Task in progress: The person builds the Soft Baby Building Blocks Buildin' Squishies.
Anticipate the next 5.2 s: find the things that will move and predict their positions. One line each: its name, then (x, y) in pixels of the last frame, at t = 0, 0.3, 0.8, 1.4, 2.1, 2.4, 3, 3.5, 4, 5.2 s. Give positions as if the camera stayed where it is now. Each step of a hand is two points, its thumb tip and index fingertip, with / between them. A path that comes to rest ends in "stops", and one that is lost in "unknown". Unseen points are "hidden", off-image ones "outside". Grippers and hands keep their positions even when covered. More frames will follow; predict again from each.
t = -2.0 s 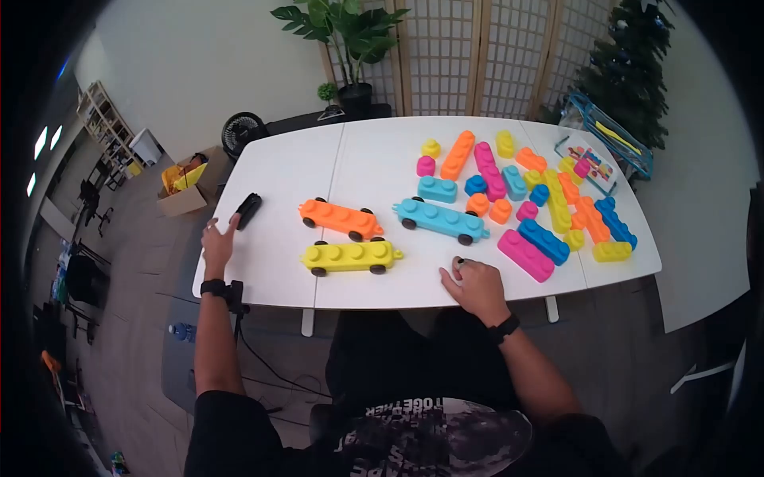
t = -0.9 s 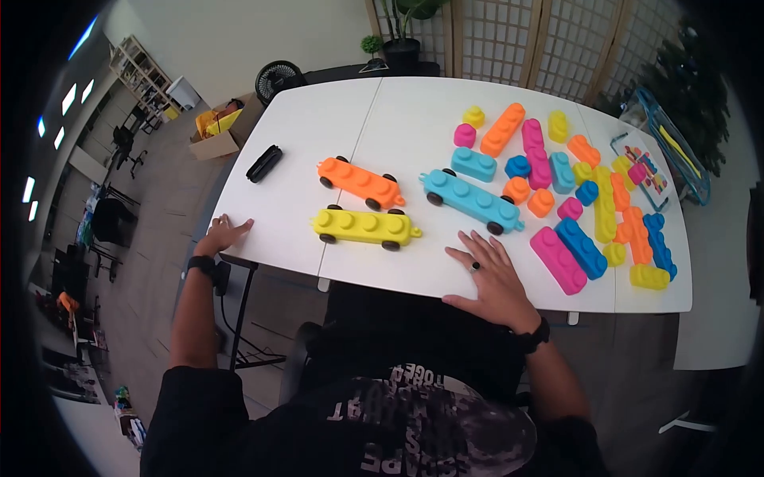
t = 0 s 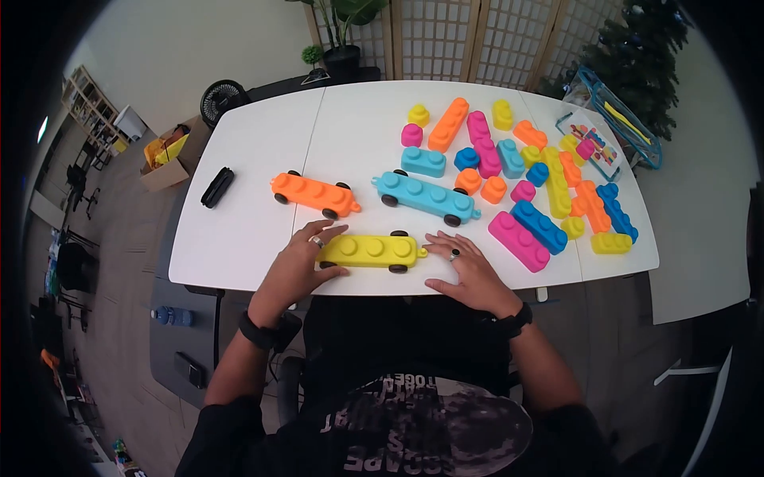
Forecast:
yellow wheeled train base: (368, 250) (367, 250) (373, 249) (394, 263) (403, 265) (405, 263) (408, 265) (411, 264) (409, 261) (400, 261)
pink three-stud block: (519, 240) (510, 235) (520, 236) (413, 249) (421, 249) (422, 249) (424, 249) (421, 247) (415, 246) (415, 244)
small pink block: (412, 135) (412, 135) (412, 135) (412, 135) (412, 135) (413, 136) (368, 232) (376, 245) (370, 241) (357, 243)
left hand: (342, 273)/(341, 228) (324, 276)/(314, 238) (336, 274)/(326, 232) (365, 276)/(359, 235) (391, 134)/(399, 115) (406, 137)/(412, 128) (359, 240)/(369, 219) (376, 256)/(382, 232) (367, 258)/(377, 226) (377, 269)/(373, 219)
right hand: (429, 282)/(427, 249) (510, 252)/(519, 230) (527, 263)/(538, 234) (430, 270)/(424, 239) (447, 266)/(441, 238) (454, 264)/(443, 236) (458, 264)/(446, 234) (453, 262)/(445, 232) (455, 266)/(445, 223) (429, 162)/(423, 148)

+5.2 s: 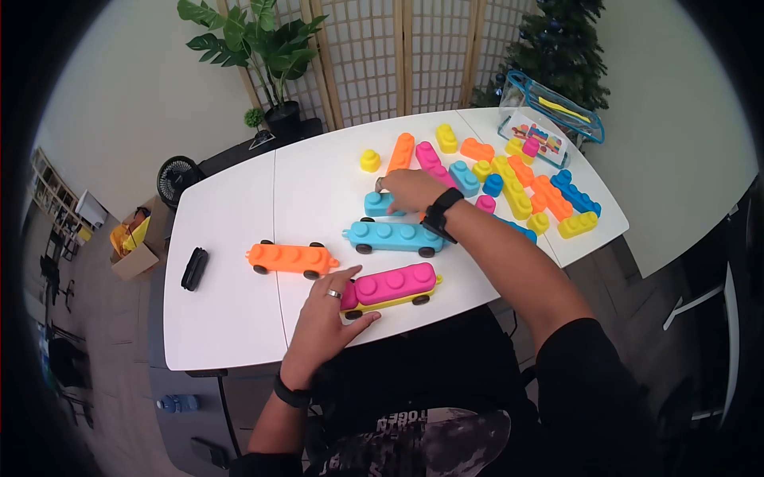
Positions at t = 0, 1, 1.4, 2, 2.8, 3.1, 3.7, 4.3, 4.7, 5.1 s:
yellow wheeled train base: (389, 302) (402, 293) (398, 292) (400, 293) (406, 294) (406, 295) (404, 295) (397, 297) stops
small pink block: (347, 296) (362, 282) stops
light blue two-stud block: (381, 203) (423, 264) (418, 267) (416, 266) (424, 262) (415, 263) stops
small yellow block: (370, 160) (370, 160) (370, 160) (365, 148) (388, 270) (382, 271) (378, 273) (368, 274) stops
small orange block: (456, 212) (456, 212) (456, 212) (456, 212) (456, 212) (456, 212) (456, 212) (463, 202) (431, 253) (426, 260)
left hand: (371, 315)/(356, 271) (380, 295)/(374, 264) (359, 230)/(360, 178) (365, 155)/(358, 134) (390, 289)/(391, 257) (396, 293)/(387, 265) (392, 293)/(379, 266) (380, 294)/(369, 269) stops
right hand: (391, 202)/(382, 191) (437, 278)/(416, 247) (442, 273)/(427, 256) (445, 268)/(425, 249) (445, 277)/(429, 254) (446, 284)/(417, 247) (436, 290)/(421, 237) (464, 209)/(467, 192) (443, 266)/(433, 235) (445, 272)/(420, 241)

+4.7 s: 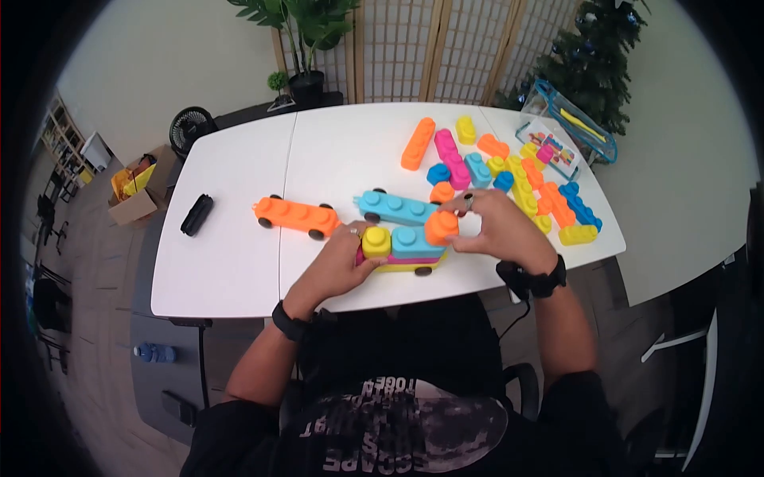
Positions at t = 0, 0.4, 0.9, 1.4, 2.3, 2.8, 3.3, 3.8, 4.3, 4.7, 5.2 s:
yellow wheeled train base: (400, 267) (398, 267) (399, 269) (399, 270) (403, 276) (401, 277) (333, 281) (291, 288) (311, 284) stops
pink three-stud block: (409, 260) (409, 260) (409, 260) (409, 260) (410, 268) (404, 269) (337, 274) (297, 280) (317, 277) stops
small pink block: (361, 255) (361, 255) hidden hidden hidden hidden hidden (249, 269) hidden hidden hidden
light blue two-stud block: (414, 242) (414, 242) (414, 242) (414, 242) (408, 250) (411, 250) (354, 256) (318, 263) (328, 263) (317, 265) (323, 262)
small yellow block: (376, 241) (375, 243) (376, 242) (378, 242) (382, 245) (384, 246) (307, 253) (266, 263) hidden hidden hidden
small orange block: (442, 228) (435, 234) (436, 235) (437, 235) (438, 237) (435, 238) (365, 241) (318, 249) stops
small orange block: (442, 192) (442, 192) (444, 181) (404, 236) (414, 238) (414, 238) (334, 243) (287, 252) (293, 249) (283, 246) (285, 244)
light blue wheeled train base: (400, 209) (400, 209) (400, 209) (400, 209) (400, 209) (400, 209) (400, 209) (398, 210) (399, 211) (393, 208) (389, 262)
left hand: (384, 262)/(379, 237) (384, 263)/(376, 234) (384, 264)/(377, 235) (385, 264)/(377, 233) (395, 272)/(384, 241) (390, 272)/(386, 251) (310, 278)/(310, 257) (265, 262)/(242, 217) (307, 266)/(288, 233) (294, 262)/(281, 234) (298, 259)/(282, 229)
right hand: (451, 242)/(446, 211) (452, 248)/(433, 215) (451, 185)/(449, 171) (414, 242)/(419, 224) (424, 263)/(423, 220) (416, 258)/(421, 221) (416, 277)/(419, 215) (413, 258)/(417, 220) (423, 248)/(426, 213) (406, 223)/(407, 203) (409, 275)/(398, 251)

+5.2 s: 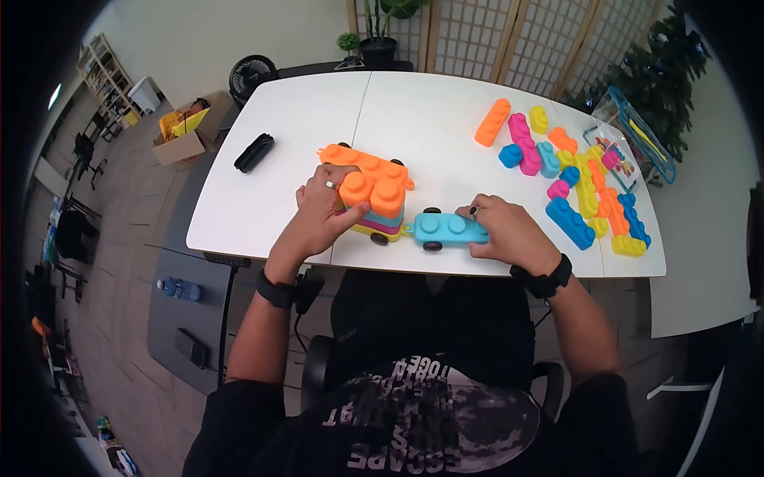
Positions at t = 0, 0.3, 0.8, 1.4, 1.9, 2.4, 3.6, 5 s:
yellow wheeled train base: (370, 233) (374, 231) (364, 224) (362, 221) (366, 220) (368, 219) (375, 208) (360, 215)
pink three-stud block: (377, 227) (380, 227) (362, 218) (360, 215) (360, 213) (365, 213) (374, 200) (357, 206)
light blue two-stud block: (382, 219) (384, 220) (363, 212) (357, 206) (360, 205) (361, 204) (374, 193) (364, 202)
small orange block: (387, 198) (384, 198) (366, 195) (367, 188) (367, 185) (361, 185) (376, 175) (359, 185)
small orange block: (355, 190) (354, 189) (337, 184) (337, 179) (339, 176) (334, 175) (352, 163) (337, 171)
long orange block: (492, 122) (492, 122) (492, 122) (447, 205) (441, 221) (439, 220) (446, 209) (447, 219)
left hand: (367, 207)/(353, 175) (366, 211)/(354, 173) (360, 228)/(344, 173) (355, 217)/(343, 172) (357, 215)/(342, 164) (352, 218)/(343, 168) (366, 211)/(366, 154) (345, 215)/(351, 173)
right hand: (475, 246)/(468, 220) (469, 255)/(454, 213) (477, 124)/(488, 108) (491, 219)/(461, 189) (485, 242)/(453, 211) (483, 240)/(450, 209) (496, 227)/(482, 190) (492, 245)/(500, 195)

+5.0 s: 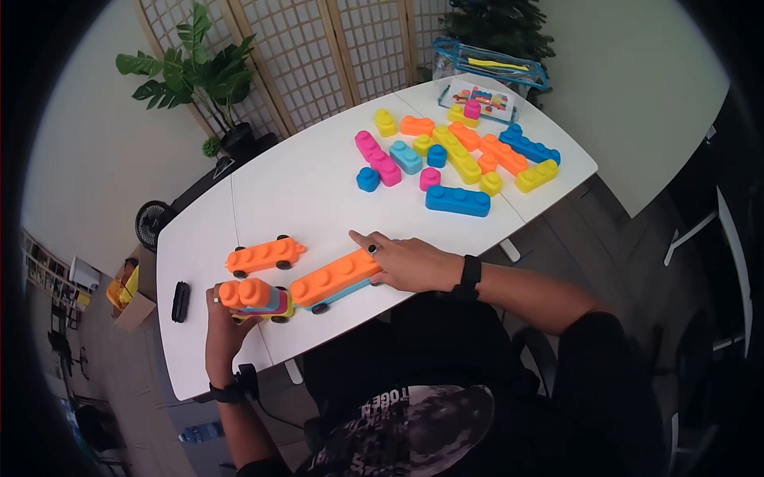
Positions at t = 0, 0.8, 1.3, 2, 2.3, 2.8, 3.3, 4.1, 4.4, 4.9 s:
yellow wheeled train base: (269, 316) (271, 314) (268, 312) (270, 309) (270, 309) (272, 308) (270, 309) (251, 307) stops
pink three-stud block: (260, 312) (275, 307) (274, 303) (276, 306) (274, 304) (275, 301) (272, 301) hidden hidden hidden
small orange block: (253, 293) (254, 293) (253, 291) (258, 289) (259, 287) (265, 280) (264, 277) hidden hidden hidden
dark blue two-stud block: (541, 154) (522, 146) (510, 138) (538, 154) stops
small yellow block: (423, 144) (423, 144) (423, 144) (423, 144) (421, 144) (317, 177) (292, 280) stops
left hand: (258, 322)/(242, 289) (263, 316)/(240, 286) (263, 314)/(240, 283) (261, 312)/(238, 279) (261, 312)/(238, 278) (263, 311)/(241, 279) (261, 310)/(236, 277) (292, 288)/(287, 265) (304, 294)/(291, 266) (307, 296)/(286, 270)
right hand: (377, 281)/(359, 233) (522, 159)/(525, 143) (510, 150)/(509, 135) (423, 152)/(413, 142) (420, 144)/(419, 132) (328, 174)/(311, 163) (298, 287)/(285, 267) (342, 284)/(317, 258) (342, 280)/(315, 258) (341, 288)/(316, 255)

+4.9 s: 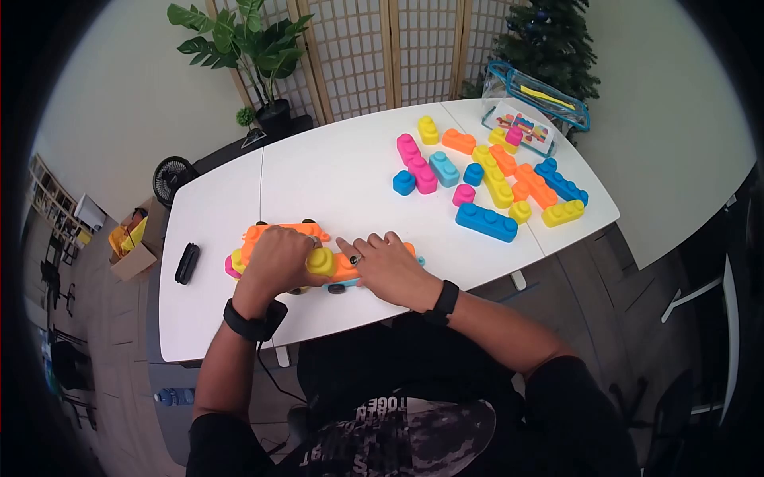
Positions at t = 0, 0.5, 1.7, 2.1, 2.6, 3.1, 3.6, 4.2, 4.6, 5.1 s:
small yellow block: (319, 262) (321, 243) hidden (349, 226) stops
small dark blue block: (403, 182) (403, 182) (319, 250) (317, 258) stops
yellow three-stud block: (562, 212) (562, 212) (562, 212) (562, 212) (554, 215) (488, 184) (345, 255) (358, 250) stops
left hand: (327, 282)/(312, 253) (322, 263)/(319, 231) (332, 295)/(304, 276) (332, 292)/(311, 273) (329, 288)/(308, 271) (329, 286)/(309, 267) (317, 270)/(309, 251) stops
right hand: (362, 281)/(344, 244) (389, 275)/(369, 242) (318, 267)/(324, 240) (314, 278)/(327, 252) (559, 206)/(556, 189) (513, 196)/(510, 168) (364, 270)/(352, 236) (382, 263)/(357, 234) (367, 271)/(354, 215) (423, 183)/(434, 165)

